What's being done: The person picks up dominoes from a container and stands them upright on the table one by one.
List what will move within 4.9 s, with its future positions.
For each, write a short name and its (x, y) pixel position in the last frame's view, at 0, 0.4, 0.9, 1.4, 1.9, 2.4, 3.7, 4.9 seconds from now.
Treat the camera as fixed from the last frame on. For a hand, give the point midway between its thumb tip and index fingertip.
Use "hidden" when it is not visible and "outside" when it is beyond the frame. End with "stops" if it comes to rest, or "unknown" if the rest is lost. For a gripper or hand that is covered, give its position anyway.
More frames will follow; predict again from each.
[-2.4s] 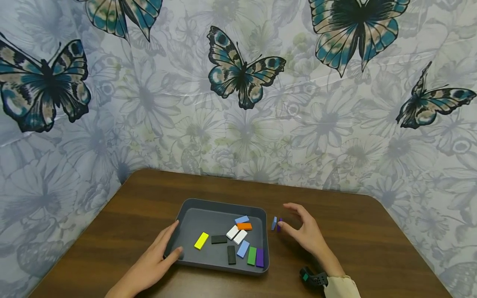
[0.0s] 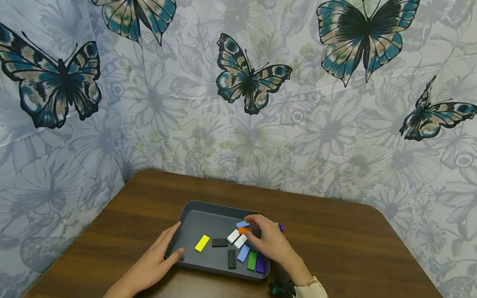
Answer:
right hand: (244, 229) (242, 232) (242, 233) (241, 236) (241, 236) (241, 238) (238, 237) (250, 231)

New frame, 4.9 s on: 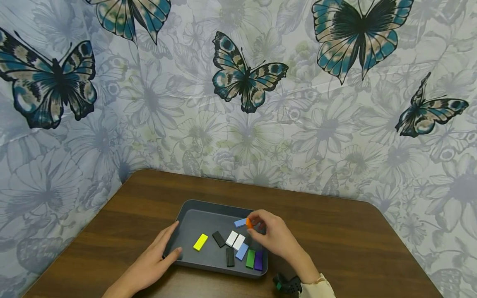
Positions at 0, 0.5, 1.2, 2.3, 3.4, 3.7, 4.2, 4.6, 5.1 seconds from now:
orange domino: (249, 223) (258, 218) (276, 212) (287, 220) (284, 227) (283, 228) (282, 227) (283, 227) (287, 226)
right hand: (247, 229) (256, 224) (274, 217) (286, 227) (283, 233) stops

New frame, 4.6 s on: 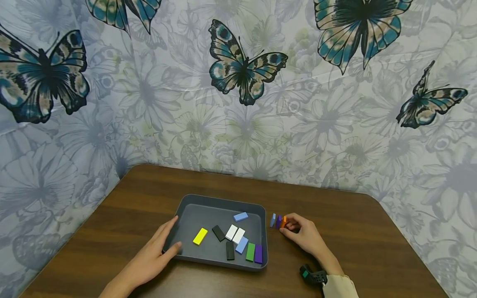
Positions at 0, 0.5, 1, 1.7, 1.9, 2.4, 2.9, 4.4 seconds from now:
right hand: (282, 228) (284, 227) (284, 222) (286, 214) (283, 214) (270, 218) (254, 229) (232, 242)

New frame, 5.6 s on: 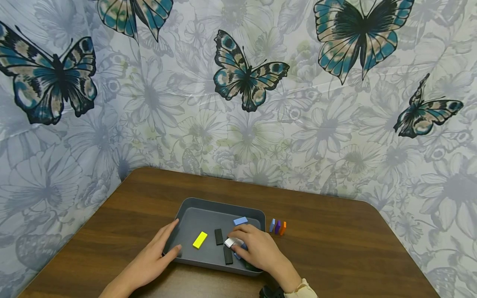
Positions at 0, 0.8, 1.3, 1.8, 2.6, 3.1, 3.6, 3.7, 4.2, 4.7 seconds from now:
white domino: (230, 243) (231, 243) (231, 242) (232, 239) (231, 236) (235, 232) (241, 228) (242, 228) (249, 223) (261, 216)
right hand: (229, 245) (229, 246) (230, 246) (230, 245) (230, 240) (233, 235) (240, 233) (240, 233) (249, 230) (260, 222)

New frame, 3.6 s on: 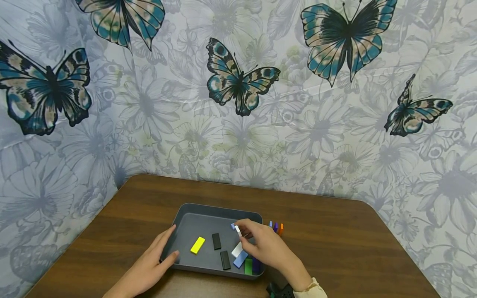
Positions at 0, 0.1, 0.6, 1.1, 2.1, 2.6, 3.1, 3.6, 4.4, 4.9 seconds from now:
white domino: (238, 231) (239, 231) (246, 226) (257, 218) (279, 213) (286, 214) (290, 218) (291, 224) (288, 230) (287, 232)
right hand: (236, 236) (237, 236) (245, 233) (256, 224) (279, 218) (286, 219) (290, 223) (291, 228) (288, 234) (287, 236)

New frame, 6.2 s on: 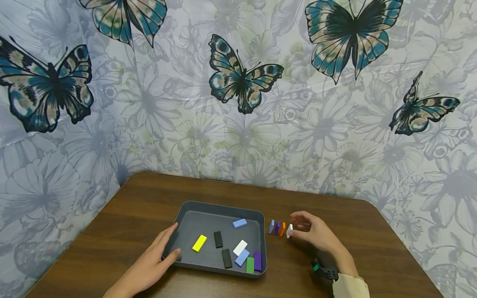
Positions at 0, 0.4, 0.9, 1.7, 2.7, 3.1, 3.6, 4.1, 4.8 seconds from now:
right hand: (291, 227) (290, 219) (282, 217) (262, 228) (245, 241) (239, 245) (236, 249) (236, 251) (236, 253)

